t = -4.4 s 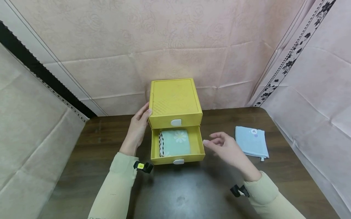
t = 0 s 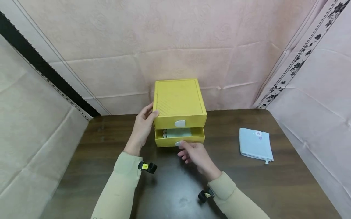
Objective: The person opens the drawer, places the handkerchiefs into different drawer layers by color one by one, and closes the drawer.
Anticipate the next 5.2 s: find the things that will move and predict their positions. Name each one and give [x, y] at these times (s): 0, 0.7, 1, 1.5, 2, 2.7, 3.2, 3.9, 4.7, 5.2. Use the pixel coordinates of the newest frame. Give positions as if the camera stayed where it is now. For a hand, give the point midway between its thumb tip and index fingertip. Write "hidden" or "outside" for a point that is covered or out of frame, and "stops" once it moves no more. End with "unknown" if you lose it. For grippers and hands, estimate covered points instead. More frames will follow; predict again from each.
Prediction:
yellow drawer with white handle: [180, 142] [180, 132] stops
yellow drawer with white handle: hidden [175, 141] [175, 141] [175, 141] [179, 142] [179, 141] [179, 141] [179, 147] [179, 156] [180, 161]
right hand: [178, 145] [177, 135] [177, 135] [179, 144] [179, 144] [178, 144] [177, 145] [177, 151] [178, 160] [179, 166]

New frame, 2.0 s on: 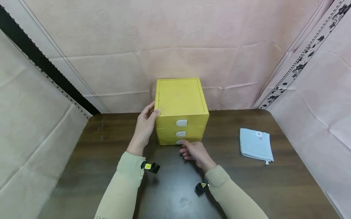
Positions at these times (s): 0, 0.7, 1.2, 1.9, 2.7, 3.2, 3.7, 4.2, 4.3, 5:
yellow drawer with white handle: [180, 141] [180, 140] [180, 141] [180, 146] [180, 156] [181, 161] [181, 163] stops
right hand: [180, 144] [178, 144] [178, 144] [178, 151] [179, 160] [179, 165] [179, 168] [179, 169] stops

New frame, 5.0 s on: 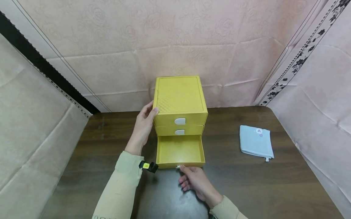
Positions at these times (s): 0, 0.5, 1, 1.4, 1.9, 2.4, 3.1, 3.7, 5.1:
right hand: [179, 169] [188, 169] [214, 153] [239, 139] [257, 132] [261, 135] [262, 139] [263, 140] [259, 138]

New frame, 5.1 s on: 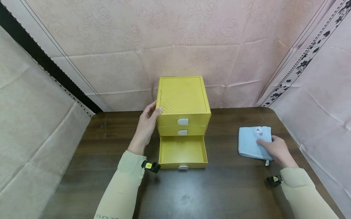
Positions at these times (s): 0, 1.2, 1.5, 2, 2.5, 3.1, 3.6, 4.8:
folded light blue handkerchief: [255, 143] [231, 144] [215, 146] [187, 145] [178, 145] stops
right hand: [262, 139] [235, 137] [219, 139] [190, 138] [182, 140] [182, 143] [184, 143] [185, 142]

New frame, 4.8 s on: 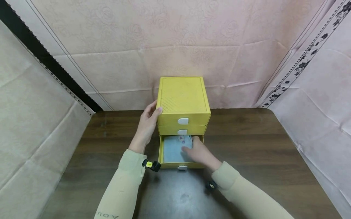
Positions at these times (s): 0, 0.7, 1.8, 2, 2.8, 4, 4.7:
yellow drawer with white handle: [183, 164] [183, 164] [183, 164] [183, 164] [183, 164] [182, 151] [182, 139]
right hand: [186, 143] [192, 144] [188, 172] [184, 176] [183, 172] [182, 156] [181, 143]

